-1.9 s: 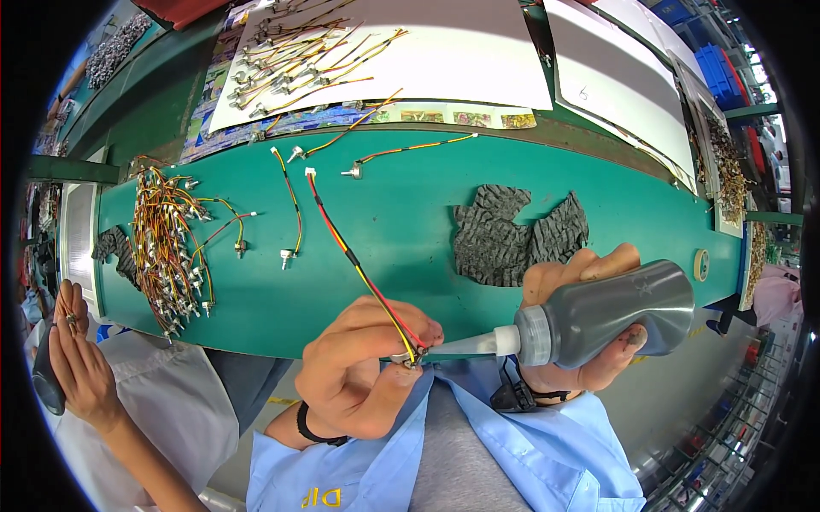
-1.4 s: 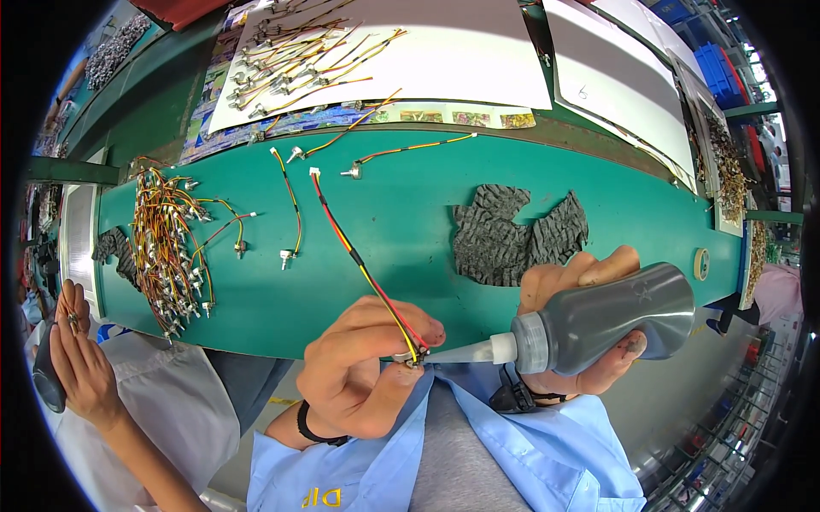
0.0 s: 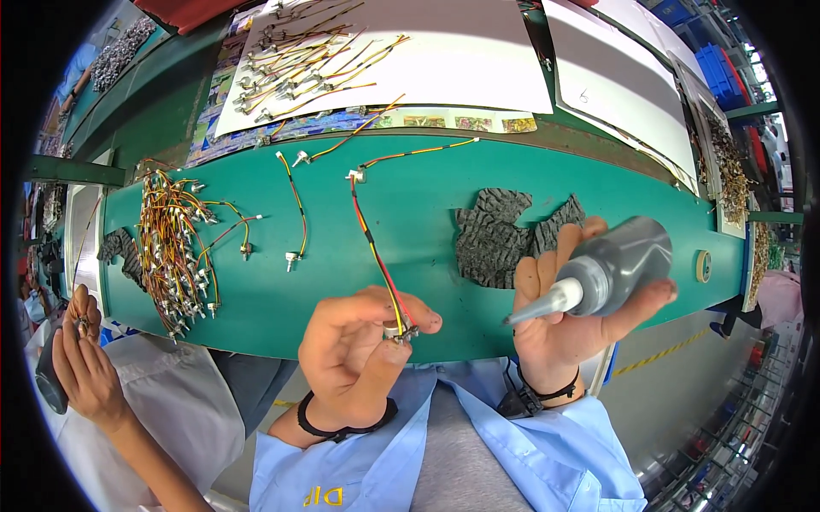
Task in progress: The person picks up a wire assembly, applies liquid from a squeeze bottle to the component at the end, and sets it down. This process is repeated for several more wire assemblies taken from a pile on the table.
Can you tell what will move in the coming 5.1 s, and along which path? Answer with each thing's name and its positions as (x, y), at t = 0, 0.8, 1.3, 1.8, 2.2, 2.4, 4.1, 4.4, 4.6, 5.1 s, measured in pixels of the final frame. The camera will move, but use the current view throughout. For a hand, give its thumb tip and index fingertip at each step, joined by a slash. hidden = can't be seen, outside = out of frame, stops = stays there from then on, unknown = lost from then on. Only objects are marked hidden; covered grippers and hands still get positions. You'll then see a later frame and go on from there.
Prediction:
dark grey squeeze bottle: (607, 269) (574, 239) (578, 234) (576, 232) (571, 232) (585, 239) (594, 316) stops
potentiometer with red, yellow and black wires: (381, 262) (416, 220) (414, 216) (353, 155) (352, 68) (441, 69) hidden (531, 169) stops
left hand: (404, 346)/(392, 310) (420, 297)/(416, 268) (364, 283)/(379, 252) (298, 222)/(304, 195) (310, 105)/(315, 85) (390, 101)/(394, 84) unknown
right hand: (676, 291)/(592, 233) (614, 225)/(559, 241) (614, 222)/(562, 231) (612, 219)/(560, 230) (608, 217)/(557, 231) (626, 231)/(567, 231) (655, 364)/(567, 276) (642, 374)/(566, 284) stops

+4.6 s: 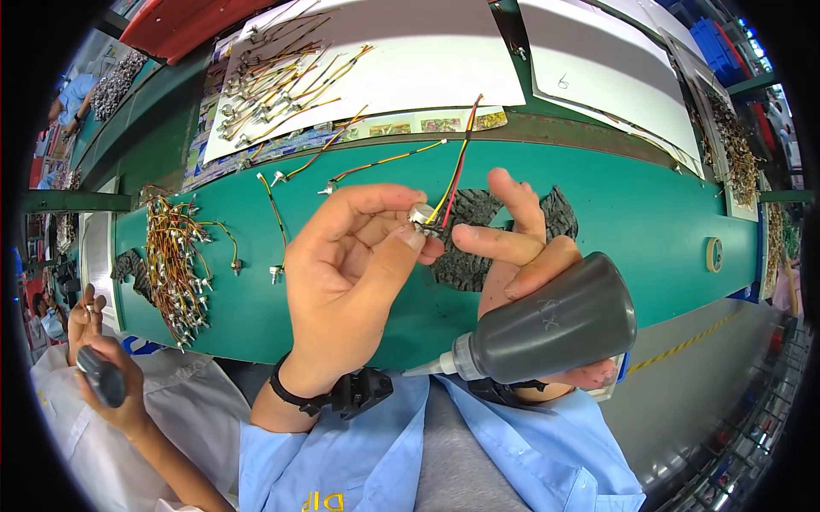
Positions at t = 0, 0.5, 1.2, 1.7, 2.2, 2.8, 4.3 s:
dark grey squeeze bottle: (543, 326) (538, 326) (603, 295) (604, 281) (591, 266) (554, 240) (515, 229)
potentiometer with red, yellow and black wires: (461, 169) (460, 169) (351, 69) (386, 66) (366, 70) stops
right hand: (612, 389)/(509, 290) (610, 391)/(507, 292) (662, 321)/(618, 253) (653, 296)/(625, 228) (648, 273)/(588, 232) (611, 224)/(534, 234) (562, 206)/(494, 227)

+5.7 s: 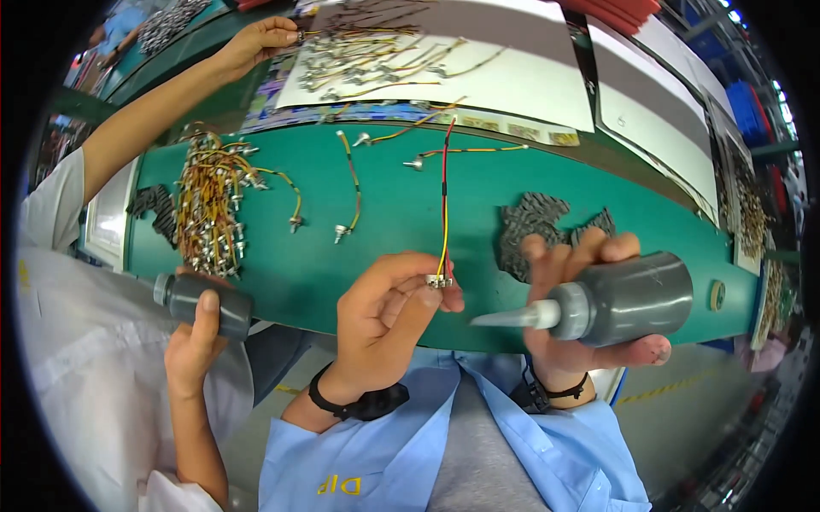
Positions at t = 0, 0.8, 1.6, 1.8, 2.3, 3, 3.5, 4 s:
dark grey squeeze bottle: (612, 302) (629, 287) (628, 310) (627, 310) (627, 316) (628, 312) (628, 313) (621, 266)
potentiometer with red, yellow and black wires: (445, 211) (459, 240) (460, 242) (463, 243) (459, 245) (462, 245) (462, 245) (465, 237)
left hand: (436, 293)/(447, 271) (460, 309)/(469, 277) (474, 328)/(481, 299) (471, 327)/(481, 297) (465, 331)/(480, 301) (471, 330)/(481, 300) (471, 331)/(480, 302) (465, 309)/(473, 284)
right hand: (664, 337)/(615, 239) (663, 354)/(622, 247) (652, 384)/(632, 286) (654, 381)/(631, 287) (654, 369)/(624, 293) (661, 357)/(631, 290) (661, 355)/(629, 287) (663, 275)/(602, 242)

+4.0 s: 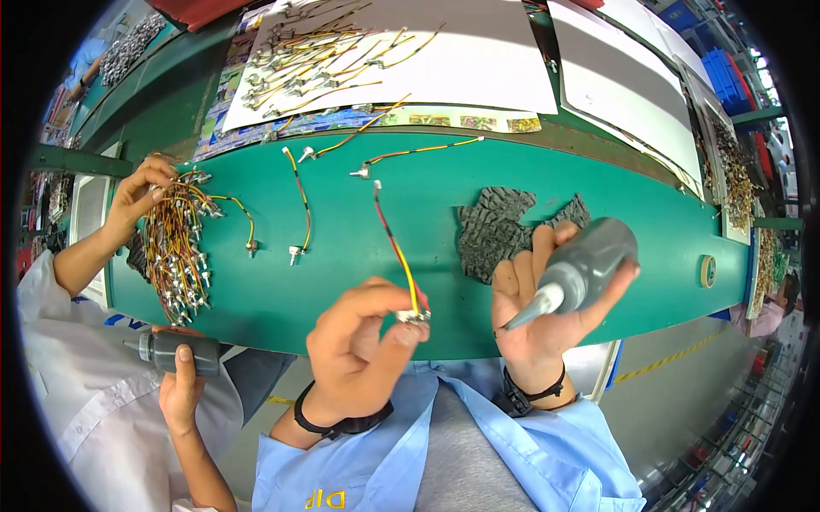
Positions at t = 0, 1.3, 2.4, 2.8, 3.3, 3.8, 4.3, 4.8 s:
dark grey squeeze bottle: (583, 268) (610, 264) (642, 263) (646, 253) (637, 255) stops
potentiometer with red, yellow and black wires: (397, 252) (432, 215) (425, 222) (440, 219) (455, 223) (456, 221) (439, 222) (430, 226)
dark striped cloth rag: (505, 233) (505, 233) (505, 233) (505, 233) (505, 233) (510, 234) (486, 228) (492, 230)
left hand: (406, 330)/(410, 304) (434, 273)/(441, 254) (422, 284)/(428, 261) (437, 280)/(443, 258) (457, 286)/(466, 264) (472, 294)/(477, 267) (468, 305)/(470, 286) (481, 297)/(482, 284)
right hand: (640, 266)/(563, 235) (626, 251)/(602, 237) (647, 278)/(632, 251) (630, 255)/(642, 242) (570, 263)/(583, 262) (515, 294)/(534, 291) (494, 305)/(509, 284) (501, 294)/(510, 289)

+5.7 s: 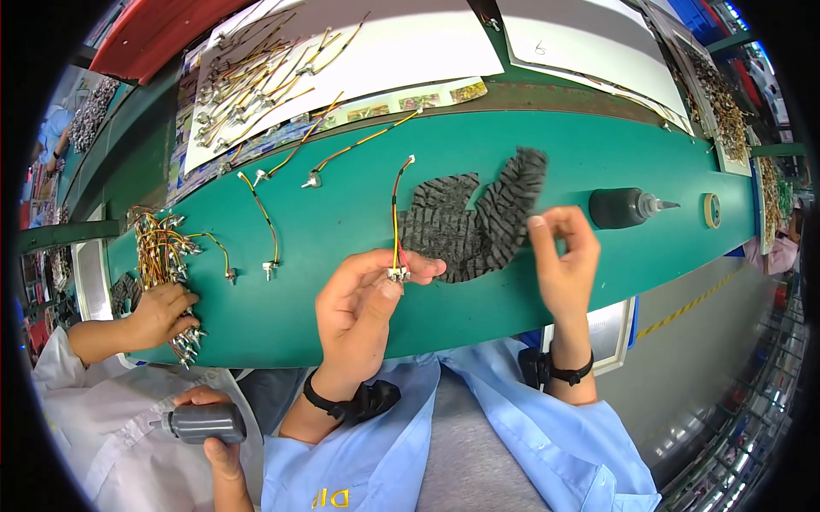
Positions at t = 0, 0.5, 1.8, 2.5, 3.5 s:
dark grey squeeze bottle: (624, 207) (624, 207) (555, 281) (542, 262) (543, 266)
potentiometer with red, yellow and black wires: (396, 218) (374, 206) (340, 227) (355, 222) (368, 225)
left hand: (395, 285)/(404, 255) (371, 282)/(379, 250) (366, 311)/(364, 281) (374, 315)/(375, 284) (387, 318)/(385, 284)
right hand: (541, 219)/(542, 219) (631, 218)/(577, 188) (594, 382)/(555, 221) (601, 353)/(536, 216) (598, 351)/(543, 218)

